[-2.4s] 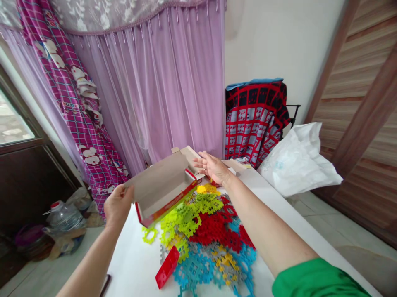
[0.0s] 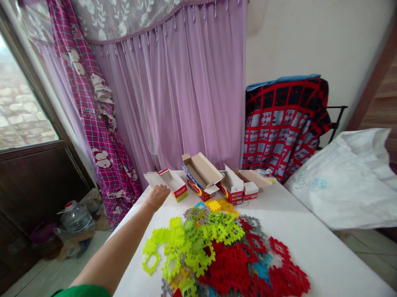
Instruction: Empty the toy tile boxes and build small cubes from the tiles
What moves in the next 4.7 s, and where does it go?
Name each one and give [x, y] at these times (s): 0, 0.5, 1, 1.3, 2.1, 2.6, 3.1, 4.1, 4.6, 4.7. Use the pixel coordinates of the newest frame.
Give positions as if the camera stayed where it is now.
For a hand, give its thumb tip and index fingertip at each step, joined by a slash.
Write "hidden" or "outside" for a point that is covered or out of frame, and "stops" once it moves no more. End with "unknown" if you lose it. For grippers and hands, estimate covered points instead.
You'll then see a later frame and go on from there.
pile of colorful plastic tiles: [218, 254] [218, 273] [216, 268] [220, 273] [216, 275] [218, 281] [216, 286] [208, 265] stops
left hand: [170, 197]/[169, 191] [172, 240]/[170, 225] [204, 286]/[195, 252] outside/[232, 285] [188, 230]/[185, 219] outside/[185, 284] outside/[199, 243] outside/[207, 268] [169, 240]/[167, 229] [177, 235]/[172, 229]

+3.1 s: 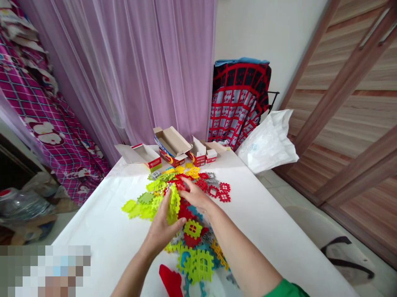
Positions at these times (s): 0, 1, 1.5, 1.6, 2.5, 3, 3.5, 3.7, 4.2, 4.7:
pile of colorful plastic tiles: [182, 216] [177, 207] [178, 209] [179, 209] [178, 212] [179, 216] [175, 227] [176, 222] [176, 211] [173, 216]
red triangular roof piece: [171, 281] [181, 224] [171, 237] [171, 237] [171, 237] [171, 237] [171, 237] [171, 237] [180, 221] [153, 230]
left hand: [183, 217]/[170, 191] [181, 221]/[176, 205] [145, 195]/[142, 189] [152, 192]/[147, 190] [151, 175]/[147, 176] [169, 170]/[165, 170] [155, 213]/[151, 195] [156, 275]/[147, 225] [176, 217]/[171, 197] outside/[162, 247]
right hand: [177, 191]/[181, 177] [186, 210]/[187, 195] [210, 173]/[211, 173] [207, 175]/[213, 175] [185, 164]/[188, 167] [169, 169]/[171, 172] [197, 188]/[197, 183] [211, 217]/[214, 206] [174, 214]/[176, 197] [206, 289]/[196, 237]

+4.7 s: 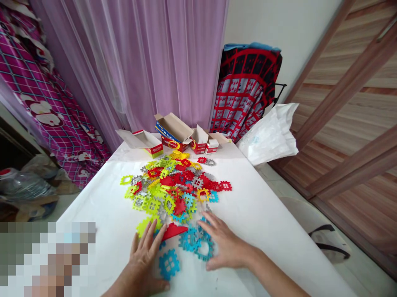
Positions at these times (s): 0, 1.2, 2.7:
pile of colorful plastic tiles: [174, 200] [171, 188] [168, 205]
left hand: [165, 281]/[164, 226] [133, 182]/[131, 178] [135, 202]/[138, 194]
right hand: [204, 260]/[196, 218] [208, 160]/[206, 158] [214, 194]/[210, 190]

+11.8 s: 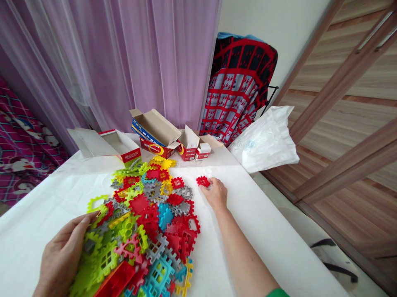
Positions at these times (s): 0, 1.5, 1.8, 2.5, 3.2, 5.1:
solid red square tile: [203, 181] [233, 170] stops
solid red square tile: [175, 199] [175, 199] [175, 199] [175, 199] [174, 200] [242, 180]
right hand: [203, 186]/[207, 181] [233, 174]/[239, 171] [231, 172]/[237, 170] [235, 175]/[238, 172] [178, 207]/[175, 202] [240, 183]/[249, 179]

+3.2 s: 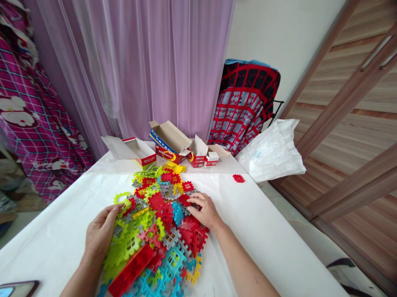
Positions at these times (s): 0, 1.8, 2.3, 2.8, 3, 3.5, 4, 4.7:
solid red square tile: [185, 200] [249, 188] stops
red window tile: [187, 186] [187, 186] [187, 186] [187, 186] [187, 186] [187, 186] [189, 183] [208, 192]
right hand: [189, 207]/[186, 202] [247, 191]/[256, 187] [250, 190]/[259, 186] [245, 199]/[244, 191] [229, 201]/[225, 196] [190, 190]/[191, 182] [188, 187]/[188, 184] [217, 195]/[216, 189]

